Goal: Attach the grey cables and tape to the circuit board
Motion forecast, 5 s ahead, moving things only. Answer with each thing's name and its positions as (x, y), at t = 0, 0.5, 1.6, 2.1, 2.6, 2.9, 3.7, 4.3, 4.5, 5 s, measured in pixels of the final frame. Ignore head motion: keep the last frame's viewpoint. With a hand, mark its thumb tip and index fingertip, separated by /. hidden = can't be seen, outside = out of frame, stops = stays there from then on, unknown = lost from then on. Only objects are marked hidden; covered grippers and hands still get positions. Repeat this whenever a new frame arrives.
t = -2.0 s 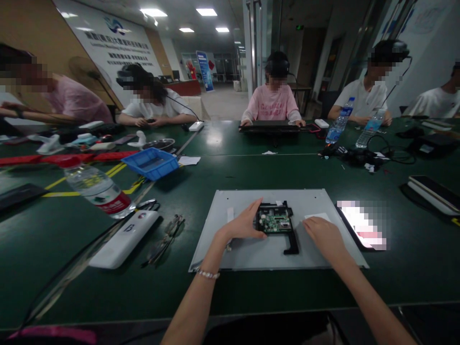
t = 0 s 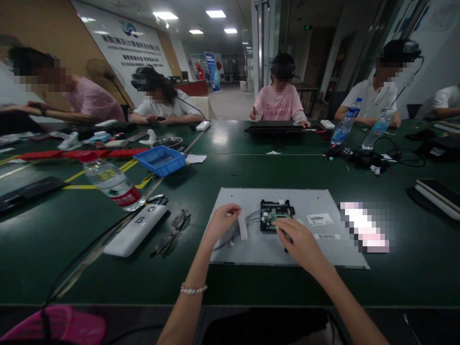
long white tape strip: (243, 226) (242, 222) (244, 222) (244, 226) (244, 225) (244, 228) (243, 223) (236, 217) (236, 214) (234, 211)
grey cables: (236, 231) (241, 226) (241, 226) (241, 230) (242, 228) (241, 229) (243, 223) stops
left hand: (241, 212)/(243, 213) (242, 221)/(248, 219) (242, 227)/(246, 206) (240, 223)/(248, 221) (240, 226)/(247, 220) (241, 224)/(247, 220) (245, 241)/(249, 234) (229, 227)/(238, 224) (232, 229)/(237, 230) (271, 220)/(267, 189)
right hand: (282, 232)/(273, 225) (248, 248)/(243, 236) (246, 262)/(243, 248) (246, 254)/(244, 246) (246, 257)/(243, 248) (245, 257)/(243, 251) (302, 230)/(297, 221) (313, 223)/(307, 219) (310, 225)/(305, 221) (290, 207)/(286, 201)

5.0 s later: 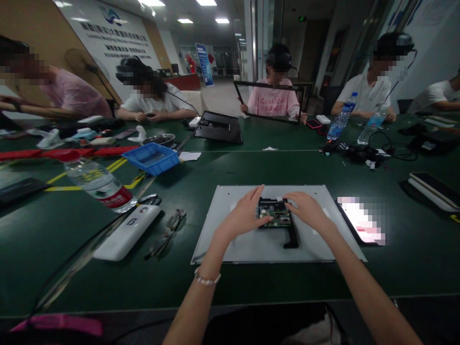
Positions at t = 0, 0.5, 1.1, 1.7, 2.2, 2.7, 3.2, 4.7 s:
small white tape piece: (280, 199) (281, 193) (282, 190) (282, 190) (282, 190) (282, 190) (281, 189) (290, 192)
left hand: (269, 218)/(265, 187) (269, 230)/(266, 193) stops
right hand: (288, 204)/(283, 198) (283, 192)/(279, 193) (293, 193)/(286, 191) (299, 197)/(293, 195) (312, 212)/(305, 211) (303, 201)/(299, 196) (285, 194)/(283, 194) (294, 194)/(291, 196)

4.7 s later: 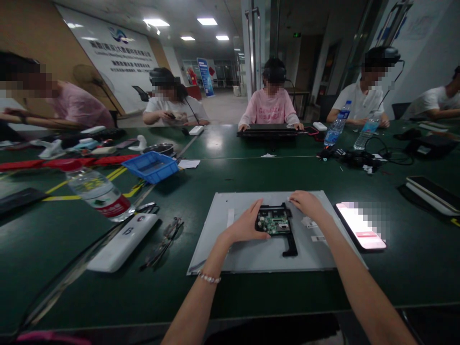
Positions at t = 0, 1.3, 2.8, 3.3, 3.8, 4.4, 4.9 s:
right hand: (292, 201)/(290, 202) (292, 199)/(289, 200) (279, 206)/(275, 207) stops

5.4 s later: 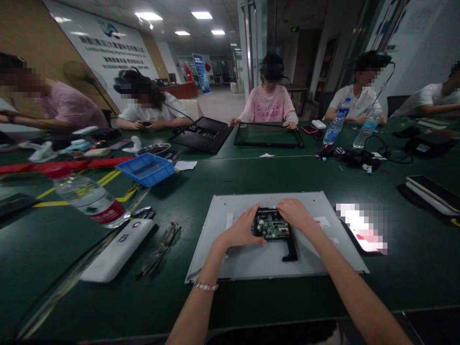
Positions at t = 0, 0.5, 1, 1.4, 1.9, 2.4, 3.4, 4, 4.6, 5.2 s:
long white tape strip: (229, 220) (229, 220) (229, 220) (229, 220) (229, 220) (229, 220) (229, 220) (234, 218) (236, 226) (242, 236)
short white tape strip: hidden hidden (304, 226) (307, 225) (307, 224) (291, 226) (292, 229) (294, 231) (296, 231) (296, 235)
left hand: (264, 244)/(260, 203) (264, 244)/(260, 203) (265, 244)/(260, 204) (265, 245)/(261, 203) (265, 245)/(261, 204) (266, 243)/(262, 205) (265, 242)/(262, 205) (240, 211)/(242, 200) (228, 213)/(230, 212) (236, 223)/(235, 212)
right hand: (280, 209)/(279, 212) (282, 208)/(281, 212) (282, 205)/(280, 206) (309, 226)/(305, 218) (312, 229)/(306, 225) (296, 230)/(295, 234) (299, 236)/(292, 229) (302, 236)/(295, 228) (305, 235)/(297, 227) (263, 253)/(251, 240)

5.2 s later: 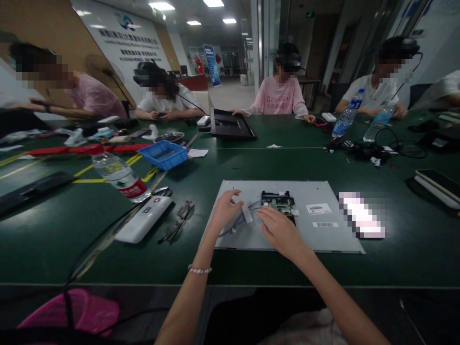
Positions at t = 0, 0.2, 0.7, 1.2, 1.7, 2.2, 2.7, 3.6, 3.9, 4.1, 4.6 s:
long white tape strip: (247, 213) (244, 211) (245, 211) (246, 211) (246, 209) (239, 204) stops
short white tape strip: (295, 212) (295, 212) (295, 212) (294, 212) (293, 212) (306, 209) stops
small white tape piece: (282, 194) (282, 194) (282, 194) (282, 194) (282, 194) (282, 194) (282, 192) (296, 187) stops
grey cables: (239, 219) (241, 219) (250, 211) (215, 236) stops
left hand: (241, 201)/(241, 192) (240, 207)/(245, 201) (246, 218)/(248, 207) (250, 221)/(249, 204) (247, 223)/(253, 212) (235, 213)/(241, 213) (259, 200)/(257, 186) (270, 207)/(263, 185) stops
right hand: (264, 224)/(254, 214) (253, 232)/(246, 221) (247, 251)/(245, 228) (289, 222)/(281, 212) (301, 218)/(293, 213) (315, 217)/(308, 212) (286, 194)/(282, 189) (301, 188)/(295, 184) (296, 191)/(294, 187) stops

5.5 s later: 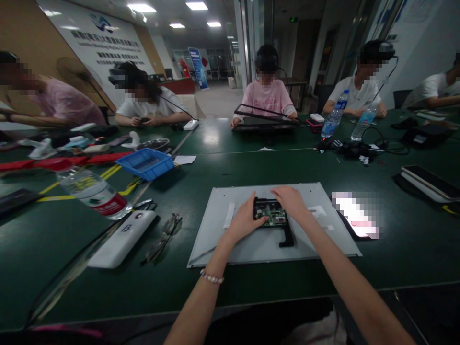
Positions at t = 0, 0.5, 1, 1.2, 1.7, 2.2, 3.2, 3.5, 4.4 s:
short white tape strip: hidden hidden hidden hidden hidden (304, 215) (289, 214) stops
right hand: (275, 192)/(271, 192) (266, 199)/(263, 201) (267, 199)/(263, 200) (266, 198)/(263, 200) (268, 199)/(264, 195) (311, 221)/(306, 213) (292, 221)/(288, 220) (294, 225)/(287, 217) (295, 223)/(289, 220)

